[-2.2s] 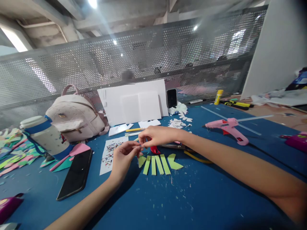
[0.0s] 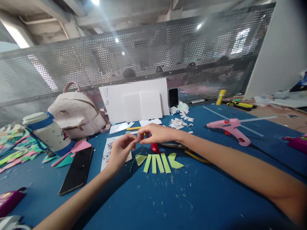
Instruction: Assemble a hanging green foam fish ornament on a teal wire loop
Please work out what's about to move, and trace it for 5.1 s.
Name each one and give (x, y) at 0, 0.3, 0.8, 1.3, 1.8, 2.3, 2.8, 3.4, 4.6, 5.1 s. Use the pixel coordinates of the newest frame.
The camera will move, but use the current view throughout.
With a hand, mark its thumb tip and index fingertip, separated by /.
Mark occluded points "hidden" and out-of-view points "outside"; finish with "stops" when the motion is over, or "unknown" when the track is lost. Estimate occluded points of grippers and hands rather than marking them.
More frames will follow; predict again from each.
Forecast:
teal wire loop: (132, 164) (132, 165) (134, 161) (135, 149) hidden hidden hidden hidden hidden (137, 149)
left hand: (138, 140)/(139, 141) (129, 160)/(131, 159) (132, 160)/(132, 164) (138, 145)/(133, 145) (139, 150)/(139, 150) (140, 151)/(140, 154) (138, 149)/(138, 153) (137, 147)/(135, 150) stops
right hand: (143, 144)/(142, 145) (142, 146)/(143, 147) (140, 147)/(141, 146) (142, 146)/(142, 147) (141, 148)/(141, 150) (141, 150)/(140, 151) (139, 147)/(138, 149) (138, 146)/(138, 146) (142, 147)/(141, 146) (141, 146)/(139, 146)

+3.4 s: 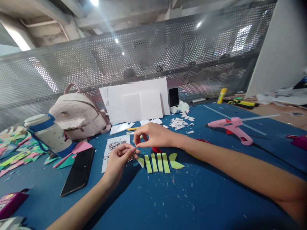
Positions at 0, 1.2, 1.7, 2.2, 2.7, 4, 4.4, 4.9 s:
right hand: (138, 146)/(138, 146) (142, 147)/(141, 147) (141, 146)/(139, 147) (140, 147)/(140, 147) (137, 153)/(137, 148) (138, 145)/(138, 147) stops

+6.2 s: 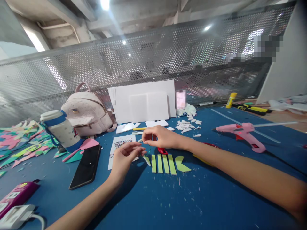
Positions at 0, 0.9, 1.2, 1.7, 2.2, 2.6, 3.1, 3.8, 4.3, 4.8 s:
teal wire loop: (145, 151) (145, 152) (148, 154) (147, 154) (146, 156) (148, 158) (149, 159) (151, 161) stops
left hand: (142, 147)/(141, 145) (142, 147)/(141, 147) (142, 147)/(141, 147) (142, 147)/(142, 147) (144, 147)/(144, 148) (147, 148)/(146, 149) (146, 151)/(144, 146) (147, 153)/(144, 153) stops
right hand: (147, 143)/(146, 145) (146, 148)/(143, 146) (146, 147)/(145, 147) (144, 149)/(143, 146) (148, 149)/(147, 147) (149, 148)/(150, 148) (151, 149)/(152, 150) (151, 153)/(151, 153) stops

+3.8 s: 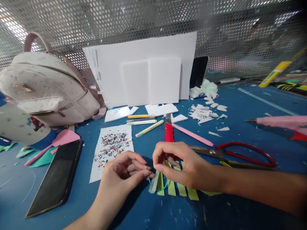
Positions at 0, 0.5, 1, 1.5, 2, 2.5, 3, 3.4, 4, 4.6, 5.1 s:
left hand: (150, 167)/(145, 164) (152, 170)/(147, 167) (153, 170)/(147, 168) (153, 172)/(146, 171) (153, 170)/(146, 169) (151, 166)/(151, 167) (149, 166)/(145, 168) stops
right hand: (157, 167)/(158, 169) (157, 167)/(156, 169) (157, 169)/(157, 171) (157, 169)/(156, 171) (158, 169)/(158, 171) (160, 168)/(160, 170) (161, 171)/(162, 174) (161, 171)/(162, 173) stops

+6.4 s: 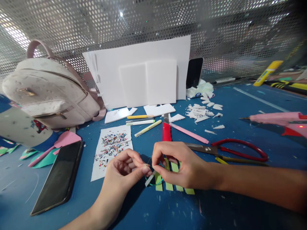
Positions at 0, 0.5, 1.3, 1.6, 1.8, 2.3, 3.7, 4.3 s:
teal wire loop: (155, 180) (155, 179) (157, 181) (157, 180) (155, 179) (149, 175) (153, 173) (153, 176)
left hand: (150, 164)/(141, 165) (150, 165)/(141, 166) (156, 171)/(149, 170) (153, 169)/(151, 168) (151, 165)/(152, 166) (148, 162)/(149, 167) (146, 161)/(146, 170) (146, 162)/(145, 173)
right hand: (157, 168)/(158, 171) (156, 167)/(158, 170) (156, 170)/(157, 172) (155, 168)/(157, 169) (156, 167)/(158, 169) (154, 171)/(147, 161) (153, 161)/(153, 164) (153, 160)/(153, 163)

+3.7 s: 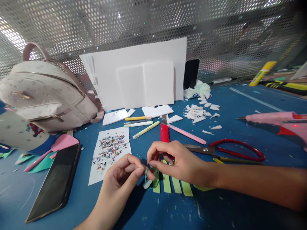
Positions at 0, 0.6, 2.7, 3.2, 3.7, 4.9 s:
pink hot glue gun: (281, 121) (281, 121) (281, 121) outside hidden (191, 162)

